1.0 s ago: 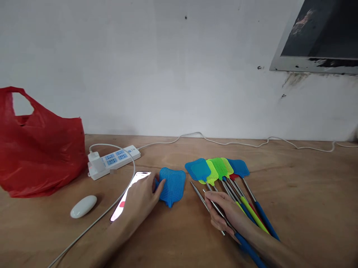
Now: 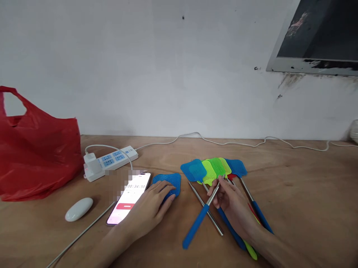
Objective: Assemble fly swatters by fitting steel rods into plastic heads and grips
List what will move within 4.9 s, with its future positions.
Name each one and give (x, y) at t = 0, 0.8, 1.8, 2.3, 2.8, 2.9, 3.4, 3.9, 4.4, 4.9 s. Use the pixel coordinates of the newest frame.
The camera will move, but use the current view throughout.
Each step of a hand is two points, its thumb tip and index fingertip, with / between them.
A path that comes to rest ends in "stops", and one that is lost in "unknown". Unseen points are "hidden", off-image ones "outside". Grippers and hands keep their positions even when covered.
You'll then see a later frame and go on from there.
steel rod: (212, 197) (205, 199) (209, 203) (210, 207) (202, 203) (201, 200) (202, 213) (197, 211) (208, 215) (212, 216)
blue handle grip: (196, 226) (178, 217) (155, 192) (155, 191) (148, 196) stops
steel rod: (205, 208) (205, 208) (205, 208) (205, 208) (205, 208) (205, 208) (205, 208) (205, 206) (212, 215) (223, 228)
left hand: (173, 195)/(178, 194) (185, 218)/(173, 235) (157, 190)/(153, 192) (160, 188)/(159, 183) (183, 213)/(179, 219) (185, 217)/(180, 223) (180, 209)/(178, 216) stops
right hand: (217, 177)/(213, 187) (218, 184)/(213, 194) (223, 179)/(218, 189) (219, 179)/(214, 192) (215, 180)/(210, 190) (213, 181)/(208, 188) (200, 196)/(197, 179) (196, 207)/(189, 200) (203, 201)/(194, 193) (208, 200)/(201, 193)

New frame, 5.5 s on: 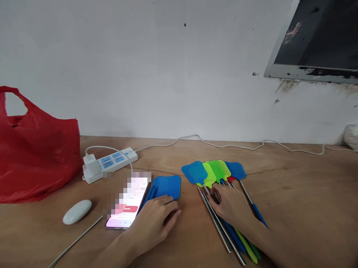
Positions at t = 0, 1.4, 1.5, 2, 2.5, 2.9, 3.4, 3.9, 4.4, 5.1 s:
blue swatter head: (195, 173) (189, 172) (188, 174) (190, 172) (200, 159) (196, 164) (191, 171) (191, 172) (197, 164) (180, 180)
steel rod: (209, 194) (211, 196) (211, 198) (211, 194) (217, 186) (212, 187) (212, 193) (213, 194) (214, 188) (214, 210)
blue handle grip: (233, 234) hidden hidden hidden (247, 233) (247, 236) (247, 235) (248, 235) (249, 234) (255, 244)
left hand: (179, 210)/(177, 219) (176, 207)/(174, 217) (175, 207)/(175, 217) (180, 213)/(180, 219) (194, 246)/(212, 227) (183, 217)/(191, 220) (180, 213)/(186, 216) (180, 213)/(185, 216) (179, 212)/(184, 216) (170, 188)/(168, 177)
right hand: (211, 194)/(214, 198) (210, 198)/(214, 202) (213, 202)/(217, 207) (210, 197)/(215, 203) (212, 184)/(220, 197) (208, 188)/(212, 197) (209, 195)/(212, 193) (210, 196)/(212, 193) (209, 188)/(214, 196) (204, 197)/(212, 217)

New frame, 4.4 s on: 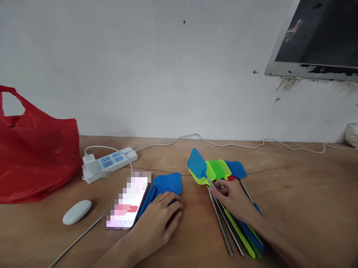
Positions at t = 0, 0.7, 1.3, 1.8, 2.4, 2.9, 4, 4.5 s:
blue swatter head: (197, 164) (180, 179) (182, 188) (182, 189) (178, 184) (177, 185) (178, 182) (170, 187)
steel rod: (214, 188) (216, 211) (220, 219) (219, 223) (218, 219) (217, 223) (219, 226) (221, 209)
blue handle grip: (251, 235) (259, 245) (261, 250) (260, 258) (258, 253) (258, 263) (251, 259) (249, 252)
left hand: (179, 212)/(185, 216) (170, 188)/(168, 176) (171, 185)/(171, 189) (172, 185)/(167, 186) (167, 182)/(166, 185) (167, 181)/(163, 184) (171, 180)/(167, 191) (166, 176)/(159, 174)
right hand: (209, 187)/(215, 196) (205, 196)/(212, 217) (201, 203)/(210, 222) (199, 208)/(215, 221) (200, 204)/(211, 222) (198, 209)/(217, 218) (200, 203)/(209, 226) (208, 188)/(210, 206)

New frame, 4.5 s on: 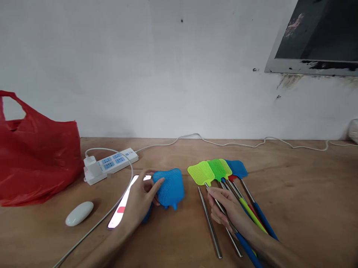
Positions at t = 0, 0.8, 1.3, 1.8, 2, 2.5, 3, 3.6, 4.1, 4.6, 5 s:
steel rod: (220, 208) (224, 201) (209, 190) (208, 192) (210, 193) (211, 193) (217, 193) (217, 204) (217, 209) (227, 212) (223, 218)
blue handle grip: (249, 251) (239, 246) (180, 207) (180, 208) (183, 210) (184, 211) (187, 213) (159, 191) (156, 196) (153, 195) (150, 195)
left hand: (166, 177)/(159, 174) (173, 196)/(176, 186) (183, 212)/(183, 208) (181, 211)/(181, 213) (182, 211)/(181, 217) (186, 214)/(182, 220) (185, 214)/(179, 228) (162, 190)/(161, 186) (155, 194)/(156, 182) (171, 200)/(176, 198) (175, 206)/(180, 206)
right hand: (208, 187)/(210, 206) (216, 178)/(214, 194) (212, 184)/(207, 188) (212, 186)/(208, 190) (214, 186)/(210, 191) (217, 186)/(211, 191) (230, 177)/(226, 184) (218, 181)/(215, 194) (213, 183)/(213, 196) (207, 185)/(204, 189) (205, 188)/(202, 180)

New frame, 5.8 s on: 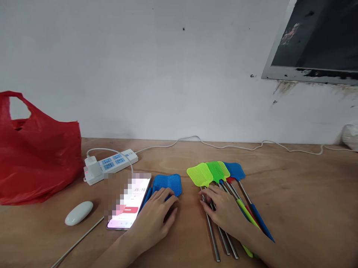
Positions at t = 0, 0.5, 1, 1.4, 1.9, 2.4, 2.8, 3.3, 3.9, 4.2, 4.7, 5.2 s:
lime green swatter head: (200, 175) (200, 175) (200, 175) (204, 161) (186, 184) (182, 188) (181, 188) (181, 190) (178, 193) (179, 191) (177, 197) (169, 184)
steel rod: hidden (216, 198) (216, 197) (222, 190) (221, 212) (220, 218) (218, 220) (216, 224) (216, 226) (217, 224) (217, 231) (221, 207)
lime green handle grip: (247, 250) (247, 250) (239, 233) (246, 222) hidden hidden (258, 242) (252, 247) (247, 241) (246, 240) (266, 256) hidden
left hand: (174, 207)/(179, 208) (174, 207)/(179, 209) (176, 210)/(181, 211) (177, 213)/(179, 216) (169, 185)/(173, 183) (173, 187)/(173, 196) (173, 186)/(172, 192) (176, 188)/(174, 191) (178, 188)/(175, 193) (176, 189)/(176, 190) (179, 184)/(176, 185) (176, 176)/(171, 175)
right hand: (206, 199)/(200, 197) (215, 191)/(215, 195) (218, 197)/(221, 201) (216, 183)/(218, 186) (204, 198)/(211, 213) (203, 204)/(211, 220) (201, 206)/(210, 221) (196, 207)/(206, 223) (194, 208)/(208, 227) (200, 208)/(208, 226) (196, 213)/(211, 233) (204, 188)/(211, 205)

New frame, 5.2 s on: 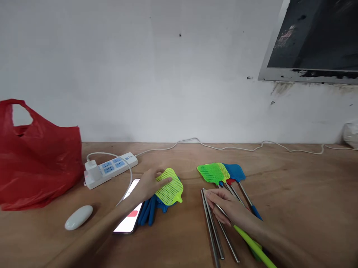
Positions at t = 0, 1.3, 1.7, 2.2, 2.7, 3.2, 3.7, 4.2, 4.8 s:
steel rod: (220, 209) (212, 190) (210, 194) (213, 193) (212, 193) (213, 191) (208, 198) (210, 202) (208, 206)
lime green handle grip: (254, 247) (188, 211) (186, 213) (189, 217) (189, 216) (190, 212) (183, 216) (177, 211) (157, 206)
left hand: (175, 178)/(170, 177) (183, 211)/(184, 204) (187, 219)/(180, 224) (194, 216)/(187, 235) (192, 219)/(183, 238) (188, 216)/(181, 233) (186, 214)/(182, 230) (183, 208)/(177, 219) (160, 192)/(159, 189)
right hand: (203, 190)/(211, 207) (215, 184)/(208, 191) (212, 190)/(207, 193) (215, 188)/(212, 192) (214, 186)/(211, 191) (215, 185)/(212, 189) (216, 187)/(212, 193) (219, 183)/(216, 192) (216, 184)/(213, 194)

